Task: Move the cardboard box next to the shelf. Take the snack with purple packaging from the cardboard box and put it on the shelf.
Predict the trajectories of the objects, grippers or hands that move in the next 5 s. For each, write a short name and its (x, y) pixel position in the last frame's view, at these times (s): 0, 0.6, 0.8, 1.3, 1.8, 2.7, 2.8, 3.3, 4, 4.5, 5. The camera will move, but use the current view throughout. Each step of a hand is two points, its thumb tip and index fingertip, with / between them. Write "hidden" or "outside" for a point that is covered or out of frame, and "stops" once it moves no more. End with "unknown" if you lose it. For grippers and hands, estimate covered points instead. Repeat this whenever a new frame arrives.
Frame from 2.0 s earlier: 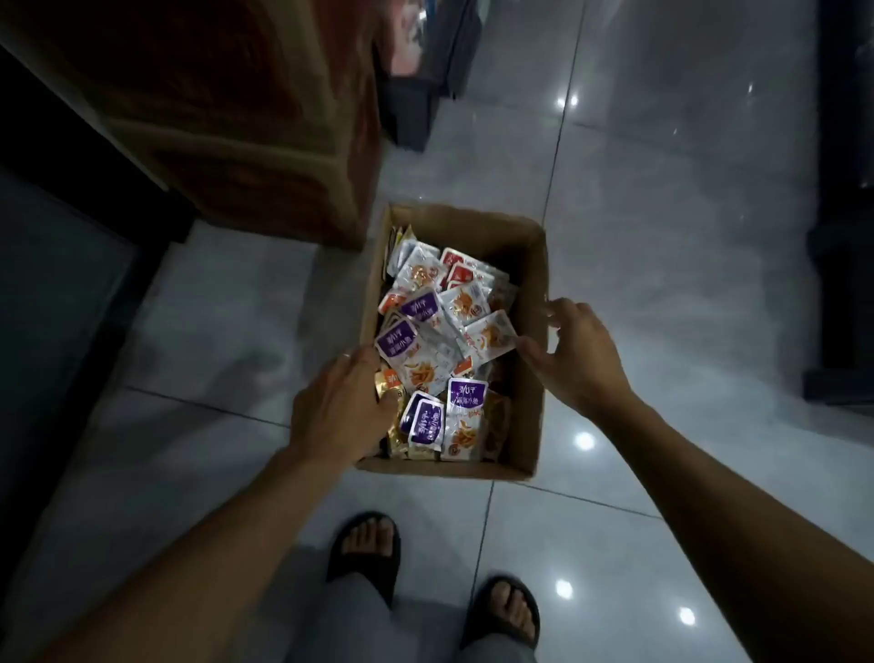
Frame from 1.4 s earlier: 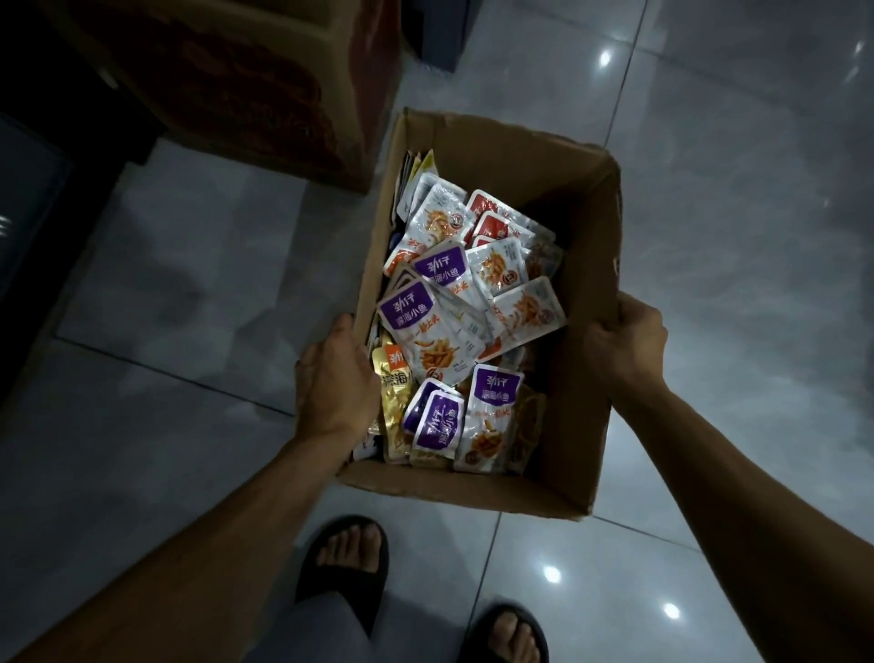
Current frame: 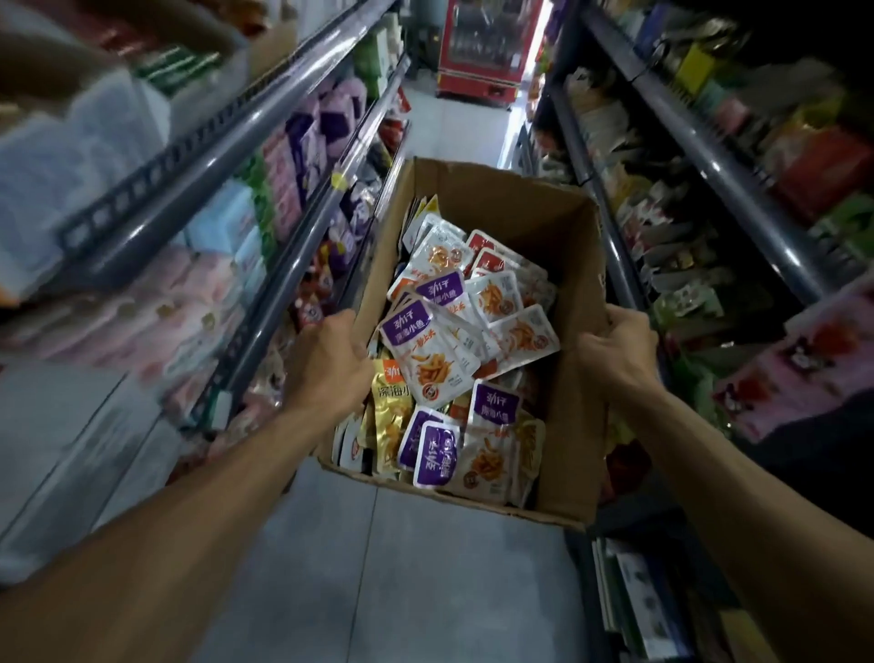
open cardboard box: (467, 342) (524, 192) (520, 160) (511, 113) (500, 106) (482, 156) (480, 162) (475, 175) stops
purple and white snack packets: (423, 350) (423, 350) (423, 350) (423, 350) (423, 350) (423, 350) (423, 350) (423, 350) (471, 161) (471, 139) (458, 145)
purple and white snack packets: (449, 301) (449, 301) (449, 301) (449, 301) (449, 301) (449, 301) (449, 301) (449, 301) (449, 301) (457, 252) (471, 160)
left hand: (356, 345)/(359, 333) (467, 173)/(467, 172) (472, 137)/(471, 135) (478, 88)/(475, 86) (473, 78)/(474, 78) (466, 135)/(465, 136) (464, 141)/(463, 142) (459, 156)/(459, 157) (461, 149)/(456, 149) (474, 135)/(469, 134) (460, 141)/(456, 139)
right hand: (589, 340)/(574, 336) (597, 171)/(591, 170) (585, 139)/(580, 138) (558, 91)/(555, 92) (534, 86)/(532, 86) (503, 139)/(502, 138) (500, 145)/(499, 145) (495, 161)/(494, 160) (476, 163)/(475, 162) (473, 144)/(470, 146) (469, 160)/(475, 158)

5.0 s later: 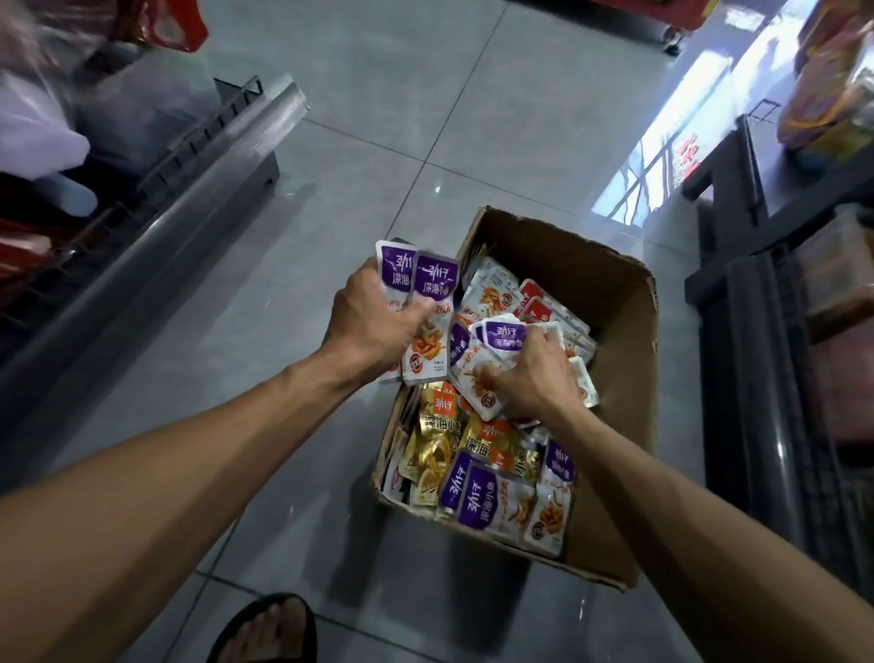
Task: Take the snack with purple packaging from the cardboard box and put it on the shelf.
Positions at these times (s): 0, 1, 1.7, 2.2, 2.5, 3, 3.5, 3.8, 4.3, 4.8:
purple and white snack packets: (418, 312) (564, 301) outside outside outside hidden outside outside outside outside
purple and white snack packets: (492, 361) (665, 273) outside hidden hidden hidden hidden hidden hidden outside
left hand: (431, 293)/(411, 270) (566, 284)/(582, 167) outside unknown
right hand: (477, 369)/(517, 342) (680, 286)/(670, 254) outside unknown

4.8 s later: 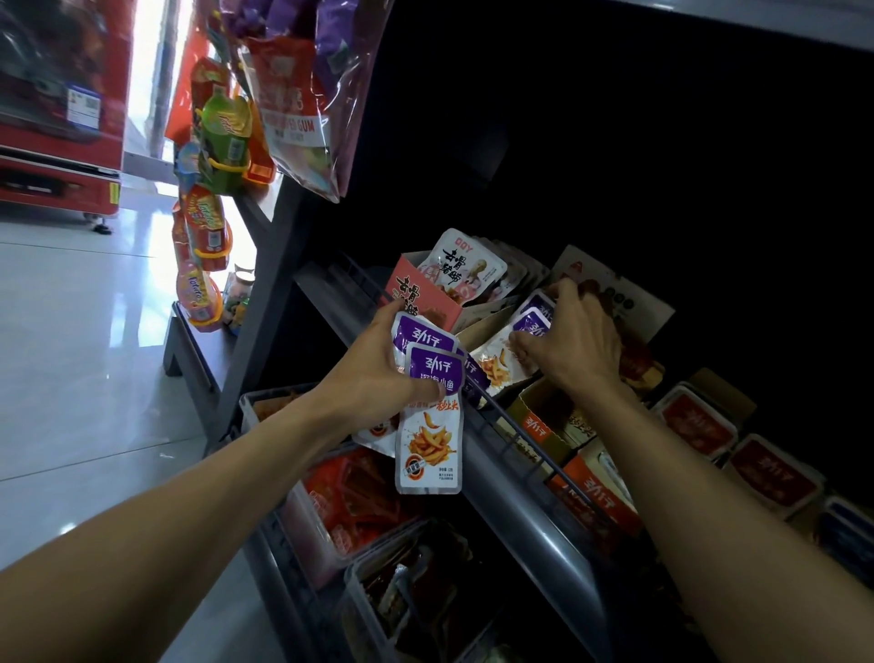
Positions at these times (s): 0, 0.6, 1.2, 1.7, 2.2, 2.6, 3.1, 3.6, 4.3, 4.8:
purple and white snack packets: (429, 413) (425, 412) (428, 412) (436, 408) (439, 406) (484, 400) (496, 387) (498, 381) (563, 310) (525, 327)
purple and white snack packets: (512, 349) (517, 352) (515, 339) (519, 341) (521, 340) (548, 309) (548, 309) (548, 309) (548, 309) hidden
left hand: (447, 391)/(409, 300) (441, 392)/(422, 326) (444, 391)/(429, 327) (453, 388)/(436, 322) (456, 389)/(444, 318) (493, 359)/(489, 289) (489, 383)/(505, 357) (482, 390)/(487, 376) (474, 340)/(464, 310) (486, 398)/(497, 344)
right hand: (511, 334)/(554, 288) (514, 353)/(567, 326) (533, 330)/(548, 305) (531, 332)/(562, 299) (532, 323)/(578, 298) (492, 337)/(500, 327) (531, 347)/(531, 349) (533, 347)/(524, 353) (595, 287)/(602, 295) (530, 305)/(561, 288)

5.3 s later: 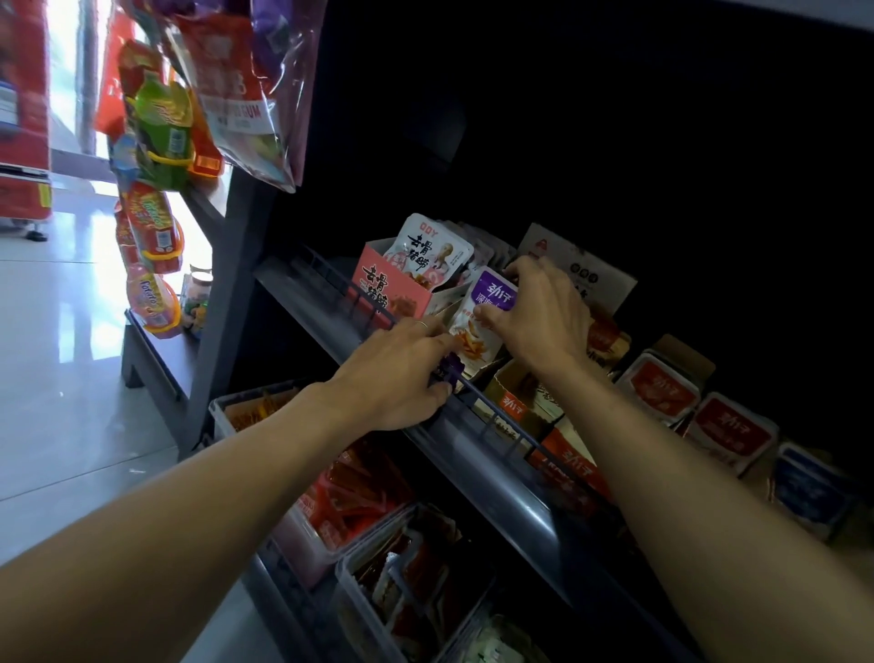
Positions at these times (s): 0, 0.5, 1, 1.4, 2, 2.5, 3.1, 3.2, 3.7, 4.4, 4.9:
left hand: (453, 383)/(461, 336) (451, 383)/(461, 333) (452, 383)/(463, 332) (451, 382)/(463, 329) (380, 407)/(384, 379) outside outside outside outside outside outside
right hand: (476, 303)/(512, 265) (478, 305)/(513, 264) (488, 291)/(514, 275) (477, 300)/(509, 271) (405, 336)/(425, 312) (134, 637)/(163, 569) outside outside outside outside outside

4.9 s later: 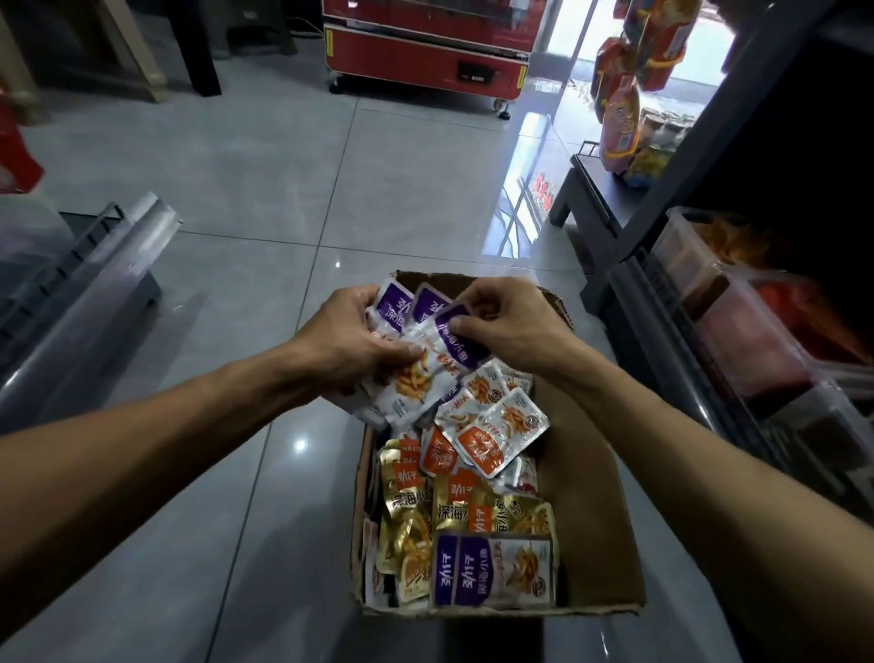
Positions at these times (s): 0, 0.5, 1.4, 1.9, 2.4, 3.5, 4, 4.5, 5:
purple and white snack packets: (389, 335) (344, 310) (732, 20) outside outside outside outside outside outside
purple and white snack packets: (430, 362) (386, 332) (694, 140) (834, 59) outside outside outside outside outside
left hand: (423, 346)/(411, 318) (377, 320)/(356, 293) (693, 85)/(704, 105) (822, 55)/(797, 52) outside outside outside outside outside
right hand: (450, 315)/(453, 311) (438, 382)/(448, 375) (692, 134)/(713, 102) (839, 31)/(846, 15) outside unknown

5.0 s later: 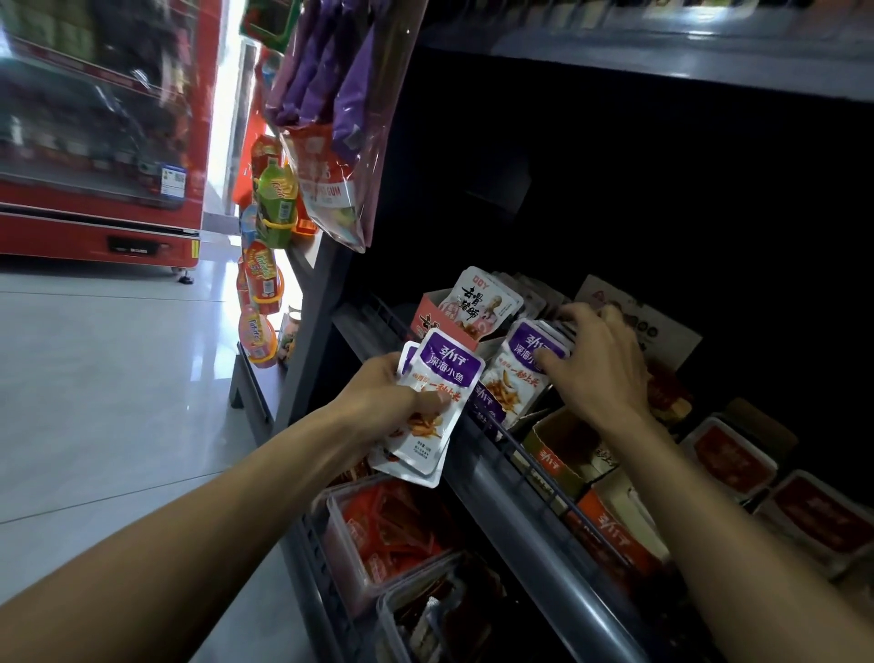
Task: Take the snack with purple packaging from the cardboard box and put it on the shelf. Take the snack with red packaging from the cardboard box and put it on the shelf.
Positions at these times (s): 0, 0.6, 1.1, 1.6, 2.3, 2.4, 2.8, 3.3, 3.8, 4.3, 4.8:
purple and white snack packets: (432, 403) (468, 407) (513, 376) (523, 351) (536, 347) (523, 350) (509, 364) (513, 366) (493, 377) hidden hidden
left hand: (450, 400)/(444, 383) (482, 411)/(488, 375) (496, 381)/(488, 388) (496, 367)/(503, 345) (479, 409)/(483, 358) (488, 416)/(494, 360) (492, 427)/(501, 369) (502, 418)/(500, 358) (331, 472)/(334, 448) outside outside
right hand: (534, 347)/(568, 302) (538, 327)/(558, 315) (523, 354)/(535, 334) (541, 324)/(544, 320) (536, 323)/(569, 289) (526, 330)/(556, 295) (521, 336)/(543, 323) (520, 336)/(546, 315) (346, 396)/(367, 373) (89, 644)/(128, 602) outside

